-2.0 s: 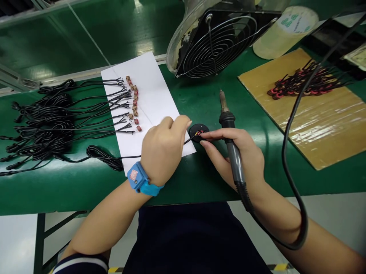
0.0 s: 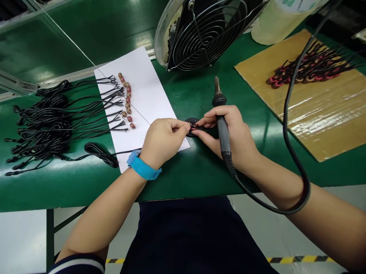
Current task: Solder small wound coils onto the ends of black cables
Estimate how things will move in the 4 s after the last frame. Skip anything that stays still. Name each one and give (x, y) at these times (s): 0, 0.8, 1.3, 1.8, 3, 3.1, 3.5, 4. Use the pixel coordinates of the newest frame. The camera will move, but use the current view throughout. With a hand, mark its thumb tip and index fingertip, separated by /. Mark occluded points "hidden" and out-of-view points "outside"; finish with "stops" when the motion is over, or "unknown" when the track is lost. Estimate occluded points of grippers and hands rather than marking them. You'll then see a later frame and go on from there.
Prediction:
soldering iron: (222, 129) (270, 171) (269, 172) (269, 172) (275, 172) (274, 172) hidden hidden
thin silver solder wire: (130, 104) (134, 111) (135, 112) (135, 112) (135, 111) (134, 111) (128, 110) (121, 98)
left hand: (188, 127)/(192, 134) (189, 130)/(194, 130) (191, 130)/(191, 125) (190, 131)/(193, 124) (191, 131)/(193, 125) (191, 131)/(193, 124) (188, 131)/(192, 124) (183, 125)/(188, 116)
right hand: (197, 133)/(207, 118) (231, 167)/(245, 150) (234, 167)/(248, 152) (232, 166)/(245, 151) (237, 169)/(263, 150) (239, 170)/(263, 150) unknown

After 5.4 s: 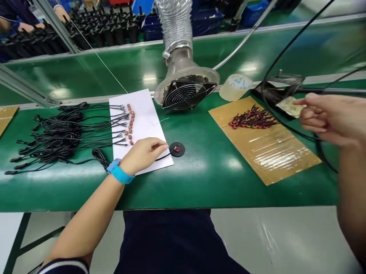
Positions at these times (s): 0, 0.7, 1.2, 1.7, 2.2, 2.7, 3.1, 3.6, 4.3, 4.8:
bundled black cable: (102, 158) (103, 161) (100, 162) (99, 162) (98, 162) (99, 163) (99, 163) (99, 162) (98, 163) (106, 174)
small red wound coil: (177, 149) (180, 150) (182, 151) (185, 147) (181, 146) (181, 147) (181, 150) (183, 150) (182, 149) (177, 183)
left hand: (168, 146)/(168, 147) (174, 156)/(176, 152) (174, 159)/(179, 156) (173, 154)/(177, 150) (173, 154)/(176, 149) (172, 153)/(176, 149) (172, 152)/(177, 150) (172, 151)/(177, 148) (174, 154)/(178, 150) (94, 175)/(110, 162)
right hand: (291, 102)/(285, 112) (181, 152)/(180, 152) (180, 157)/(181, 153) (173, 152)/(183, 155) (168, 151)/(177, 150) (172, 148)/(181, 152) (173, 149)/(185, 157) (172, 149)/(179, 155) (179, 155)/(181, 151) (190, 163)/(194, 160)

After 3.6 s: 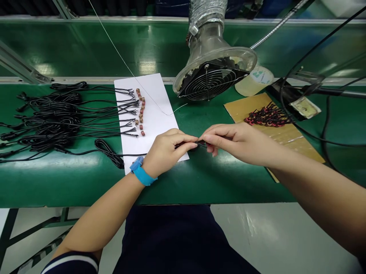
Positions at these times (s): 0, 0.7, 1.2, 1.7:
bundled black cable: (110, 153) (106, 154) (114, 167) (108, 166)
small red wound coil: (209, 144) (206, 143) (194, 178) (197, 181)
left hand: (195, 145)/(200, 141) (196, 147)/(200, 143) (99, 167)/(117, 154) (88, 159)/(100, 156)
right hand: (200, 142)/(202, 149) (207, 149)/(201, 145) (215, 158)/(213, 155) (199, 181)/(195, 180)

